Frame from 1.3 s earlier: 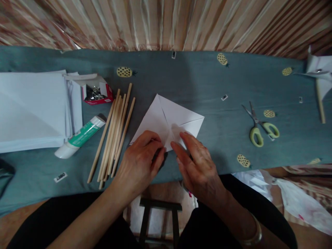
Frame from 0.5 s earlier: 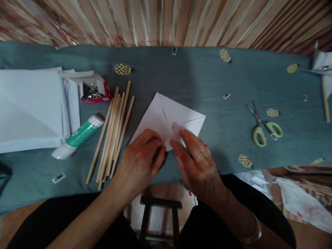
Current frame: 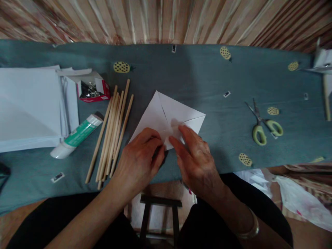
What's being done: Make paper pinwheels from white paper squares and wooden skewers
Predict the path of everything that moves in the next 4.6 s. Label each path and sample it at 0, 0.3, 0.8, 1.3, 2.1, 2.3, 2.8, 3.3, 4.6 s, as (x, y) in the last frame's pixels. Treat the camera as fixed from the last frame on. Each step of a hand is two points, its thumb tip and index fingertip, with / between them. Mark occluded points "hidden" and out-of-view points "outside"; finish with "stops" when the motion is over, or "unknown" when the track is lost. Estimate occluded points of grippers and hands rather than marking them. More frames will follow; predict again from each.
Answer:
white paper square with pinwheel cuts: (169, 127) (169, 126) (167, 126) (170, 128) (180, 141) (182, 142) (189, 139) (191, 133) (193, 130)
left hand: (163, 146)/(163, 150) (163, 145)/(163, 150) (162, 146)/(162, 149) (162, 146)/(162, 149) (152, 148)/(163, 135) (182, 175)/(186, 163) (172, 159)/(177, 156) (175, 160)/(181, 154) (180, 147)/(178, 148)
right hand: (179, 153)/(170, 140) (177, 148)/(168, 136) (177, 143)/(166, 133) (196, 123)/(192, 106) (208, 154)/(201, 151) (212, 156)/(203, 157) (207, 181)/(193, 174) (208, 163)/(194, 157) (200, 159)/(191, 147)

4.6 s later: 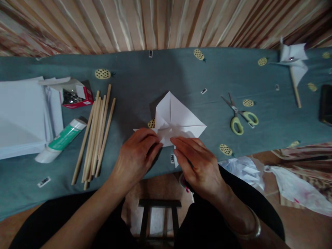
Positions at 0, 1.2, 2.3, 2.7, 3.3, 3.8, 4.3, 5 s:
right hand: (177, 152)/(169, 142) (175, 148)/(169, 140) (175, 145)/(170, 136) (175, 144)/(168, 134) (174, 144)/(169, 133) (173, 143)/(169, 132) (173, 141)/(169, 130) (176, 140)/(168, 129)

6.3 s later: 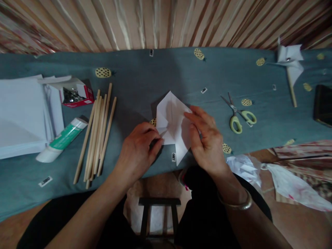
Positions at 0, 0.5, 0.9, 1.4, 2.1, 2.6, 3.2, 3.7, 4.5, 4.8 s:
white paper square with pinwheel cuts: (171, 127) (170, 133) (158, 138) (160, 138) (158, 139) (158, 140) (156, 137) (155, 137) stops
left hand: (161, 138)/(161, 142) (156, 138)/(157, 139) (144, 137)/(148, 127) (166, 170)/(167, 162) (161, 167)/(163, 165) (158, 164)/(161, 156) (157, 163)/(161, 158) (155, 164)/(160, 157) (153, 161)/(155, 154) (153, 162)/(158, 157)
right hand: (192, 127)/(183, 115) (195, 131)/(196, 115) (190, 145)/(189, 131) (185, 156)/(174, 148) (179, 159)/(171, 153) (168, 153)/(165, 154) (166, 151)/(163, 146) (167, 155)/(160, 152) (166, 158)/(160, 152) (164, 157)/(157, 155)

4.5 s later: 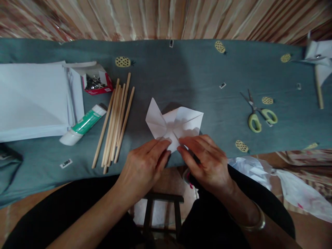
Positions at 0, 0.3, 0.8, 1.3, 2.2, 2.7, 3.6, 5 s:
white paper square with pinwheel cuts: (170, 128) (170, 128) (170, 128) (170, 128) (170, 128) (171, 129) (171, 129) (182, 134)
left hand: (169, 151)/(172, 144) (170, 152)/(174, 148) (169, 149)/(173, 145) (169, 149)/(173, 144) (169, 148)/(173, 144) (168, 148)/(173, 145) (168, 152)/(171, 144) (187, 172)/(187, 155)
right hand: (182, 149)/(176, 143) (181, 148)/(173, 146) (180, 148)/(175, 143) (180, 147)/(174, 145) (180, 145)/(168, 133) (179, 143)/(169, 133) (197, 129)/(184, 114) (200, 146)/(204, 126)

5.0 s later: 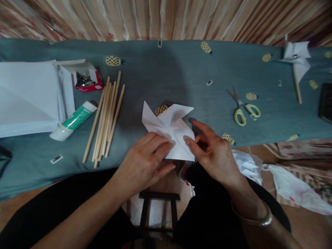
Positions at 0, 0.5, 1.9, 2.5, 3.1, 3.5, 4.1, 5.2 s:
left hand: (175, 163)/(174, 147) (171, 157)/(173, 152) (167, 160)/(175, 150) (167, 159)/(172, 149) (166, 157)/(171, 148) (167, 155)/(170, 146) (166, 153)/(170, 144) (165, 151)/(169, 144)
right hand: (188, 139)/(191, 121) (198, 135)/(196, 127) (179, 142)/(177, 137) (178, 144)/(173, 141) (179, 146)/(171, 142) (178, 146)/(171, 140) (177, 144)/(170, 138) (174, 141)/(167, 134)

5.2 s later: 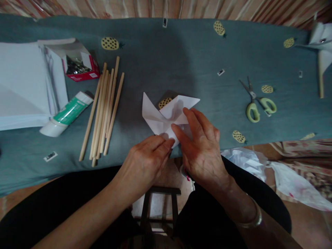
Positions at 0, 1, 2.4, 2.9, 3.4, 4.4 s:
left hand: (170, 149)/(174, 142) (170, 147)/(174, 146) (167, 133)/(168, 129) (166, 131)/(168, 131) (169, 130)/(171, 127) (169, 131)/(176, 128)
right hand: (180, 139)/(172, 130) (175, 136)/(159, 127) (179, 135)/(169, 129) (177, 138)/(161, 129) (179, 140)/(166, 127) (189, 134)/(172, 122)

